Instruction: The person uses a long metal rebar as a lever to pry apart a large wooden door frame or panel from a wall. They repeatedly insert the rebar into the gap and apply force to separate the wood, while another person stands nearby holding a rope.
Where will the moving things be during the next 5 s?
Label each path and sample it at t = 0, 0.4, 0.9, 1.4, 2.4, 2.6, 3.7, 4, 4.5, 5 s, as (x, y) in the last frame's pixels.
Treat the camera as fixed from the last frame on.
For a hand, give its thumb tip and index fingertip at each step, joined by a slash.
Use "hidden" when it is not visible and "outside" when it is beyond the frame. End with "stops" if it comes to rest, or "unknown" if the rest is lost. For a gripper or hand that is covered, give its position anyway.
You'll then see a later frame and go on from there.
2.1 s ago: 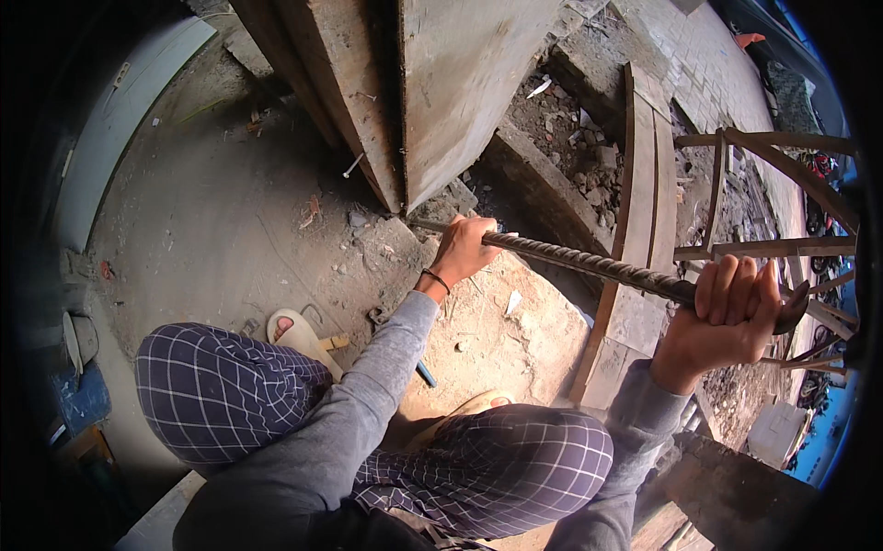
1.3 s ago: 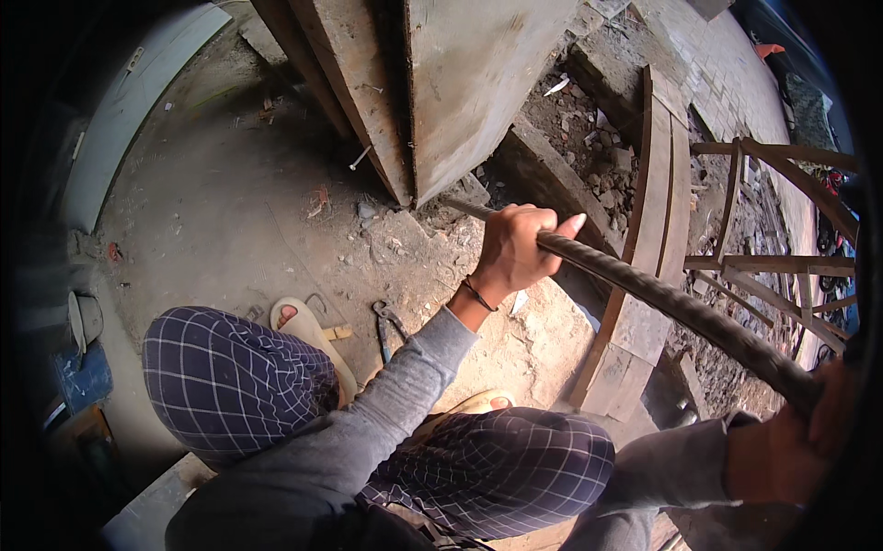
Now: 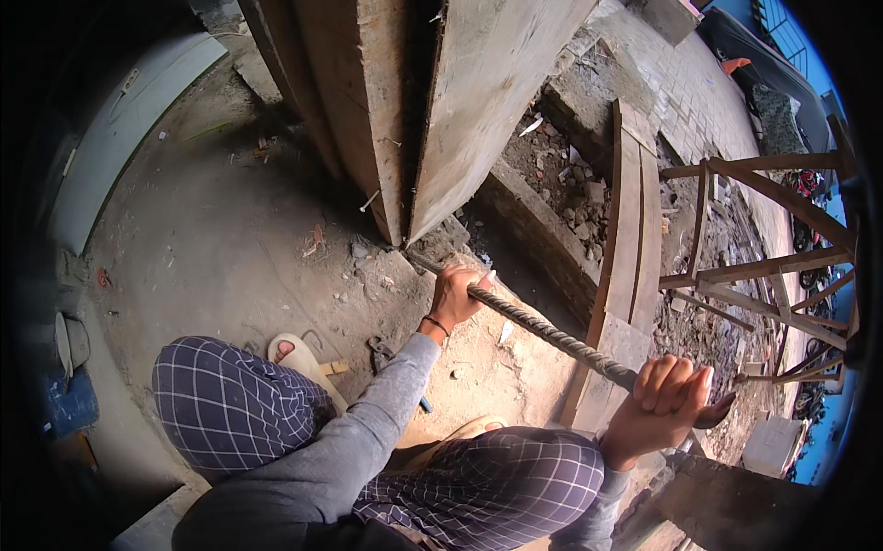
ribbed steel rebar crowbar: (531, 324) (532, 298) (526, 280) (522, 253) (539, 291) (522, 282) (485, 291) (437, 299) hidden hidden
left hand: (488, 277)/(470, 288) (527, 272)/(508, 290) (485, 253)/(469, 269) (526, 241)/(506, 264) (534, 262)/(508, 281) (489, 257)/(463, 268) (525, 278)/(496, 275) (516, 275)/(475, 307) (269, 529)/(251, 479) (98, 498)/(110, 516)

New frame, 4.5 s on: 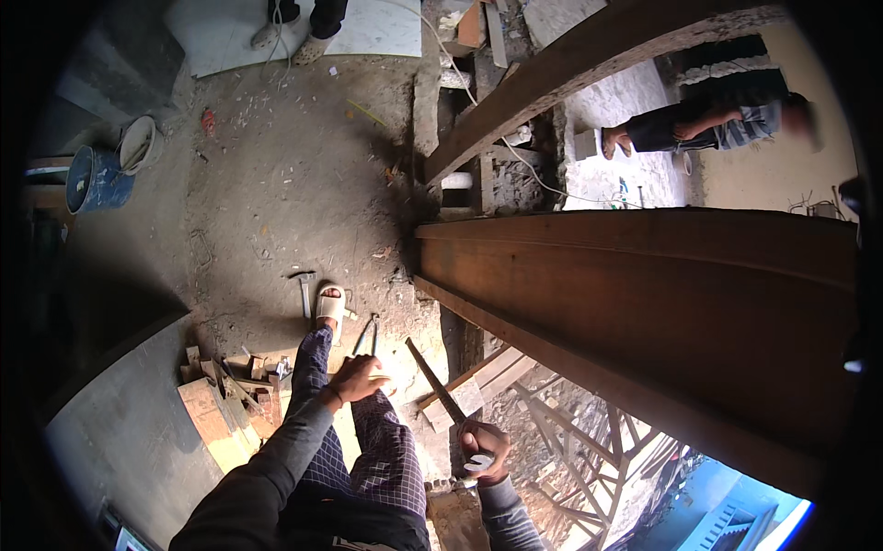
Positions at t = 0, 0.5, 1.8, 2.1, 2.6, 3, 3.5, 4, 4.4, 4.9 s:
ribbed steel rebar crowbar: (444, 397) (433, 412) outside outside (581, 428) (620, 460) (654, 492) outside hidden hidden
left hand: (389, 382)/(378, 368) (217, 339)/(212, 349) (581, 524)/(567, 480) (628, 538)/(614, 496) outside/(657, 518) outside/(649, 536) outside outside outside unknown
right hand: (464, 432)/(472, 447) (427, 426)/(423, 397) outside outside (492, 525)/(508, 489) (488, 545)/(494, 518) (547, 550)/(529, 536) outside unknown

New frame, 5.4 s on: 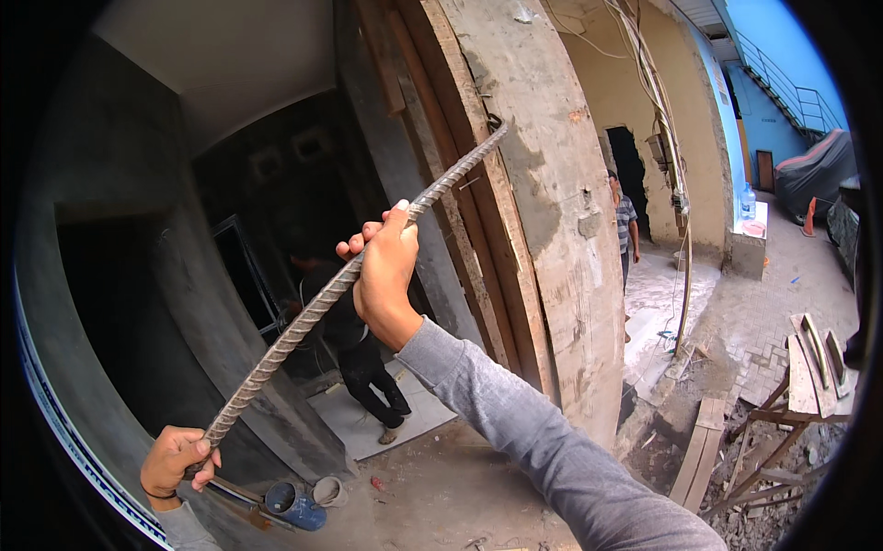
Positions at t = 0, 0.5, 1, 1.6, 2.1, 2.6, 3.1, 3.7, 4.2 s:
ribbed steel rebar crowbar: (338, 285) (318, 267) (489, 326) (560, 330) (534, 326) (548, 333) (548, 325) (552, 346) (702, 393)
left hand: (206, 440)/(215, 465) (177, 391)/(193, 426) (450, 501)/(463, 519) (568, 478)/(576, 494) (525, 486)/(523, 489) (556, 475)/(552, 474) (553, 469)/(551, 473) (562, 467)/(553, 482) (635, 510)/(621, 513)
right hand: (405, 201)/(384, 216) (387, 188)/(362, 208) (495, 246)/(480, 268) (548, 244)/(534, 267) (525, 261)/(513, 278) (536, 262)/(526, 276) (534, 257)/(527, 275) (539, 252)/(552, 281) (668, 390)/(677, 413)

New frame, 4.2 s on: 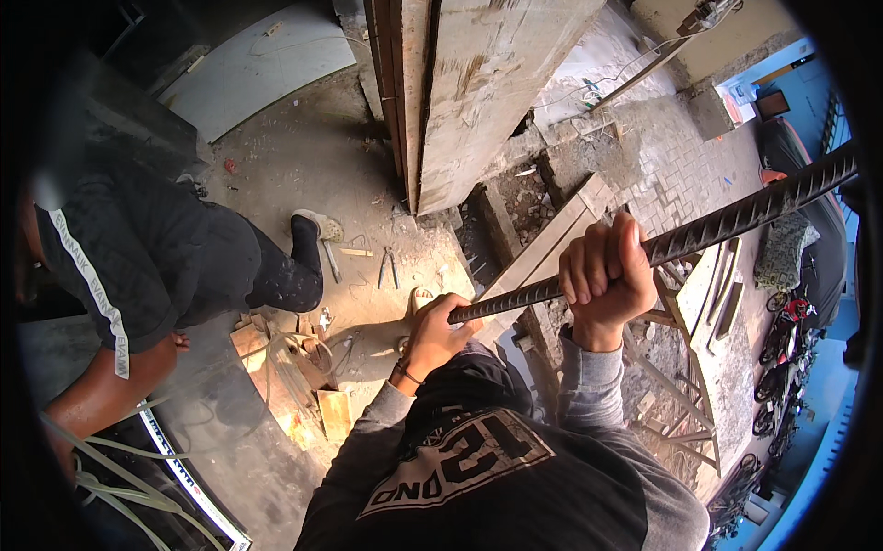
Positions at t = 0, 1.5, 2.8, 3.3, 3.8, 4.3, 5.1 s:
ribbed steel rebar crowbar: (655, 251) (747, 244) (606, 187) (642, 151) (556, 175) (552, 167) (626, 128)
left hand: (484, 319)/(466, 309) (682, 145)/(651, 164) (613, 110)/(563, 127) (646, 89)/(614, 99) (589, 135)/(554, 144) (568, 124)/(537, 133) (631, 73)/(612, 85)
right hand: (635, 225)/(619, 271) (810, 439)/(809, 425) (713, 498)/(679, 495) (773, 311)/(753, 319) (675, 434)/(646, 437) (663, 486)/(629, 481) (760, 259)/(742, 268)

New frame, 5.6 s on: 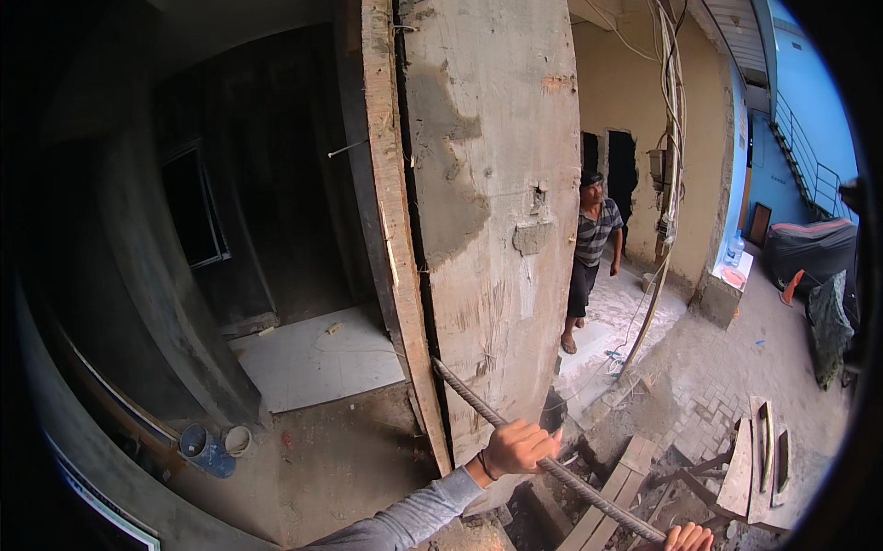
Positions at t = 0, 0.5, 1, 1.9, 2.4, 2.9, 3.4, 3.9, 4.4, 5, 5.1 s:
ribbed steel rebar crowbar: (549, 464) (540, 425) (525, 422) (623, 353) (549, 426) (547, 420) (524, 418) (610, 367) (608, 394) (526, 461) (517, 472)
left hand: (561, 436)/(540, 451) (570, 393)/(544, 411) (554, 386)/(517, 403) (601, 305)/(582, 327) (554, 366)/(522, 389) (555, 379)/(530, 392) (536, 360)/(506, 382) (586, 310)/(563, 335) (581, 333)/(555, 351) (475, 398)/(499, 390) (475, 397)/(520, 415)
right hand: (715, 534)/outside outside unknown

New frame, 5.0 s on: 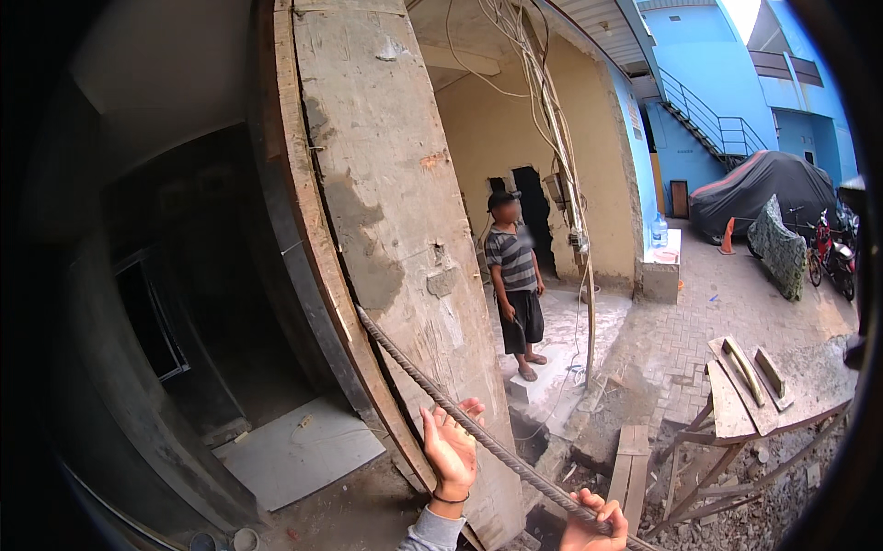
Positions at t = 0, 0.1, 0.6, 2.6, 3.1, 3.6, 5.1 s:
ribbed steel rebar crowbar: (490, 444) (486, 455) (507, 489) (535, 524) (533, 512) (555, 491) (626, 489)
left hand: (430, 405)/(449, 398) (430, 405)/(470, 410) (516, 466)/(513, 500) unknown
right hand: (622, 508)/(606, 522) (613, 523)/(595, 532) outside outside outside (611, 533)/(619, 536) (658, 499)/(672, 498)

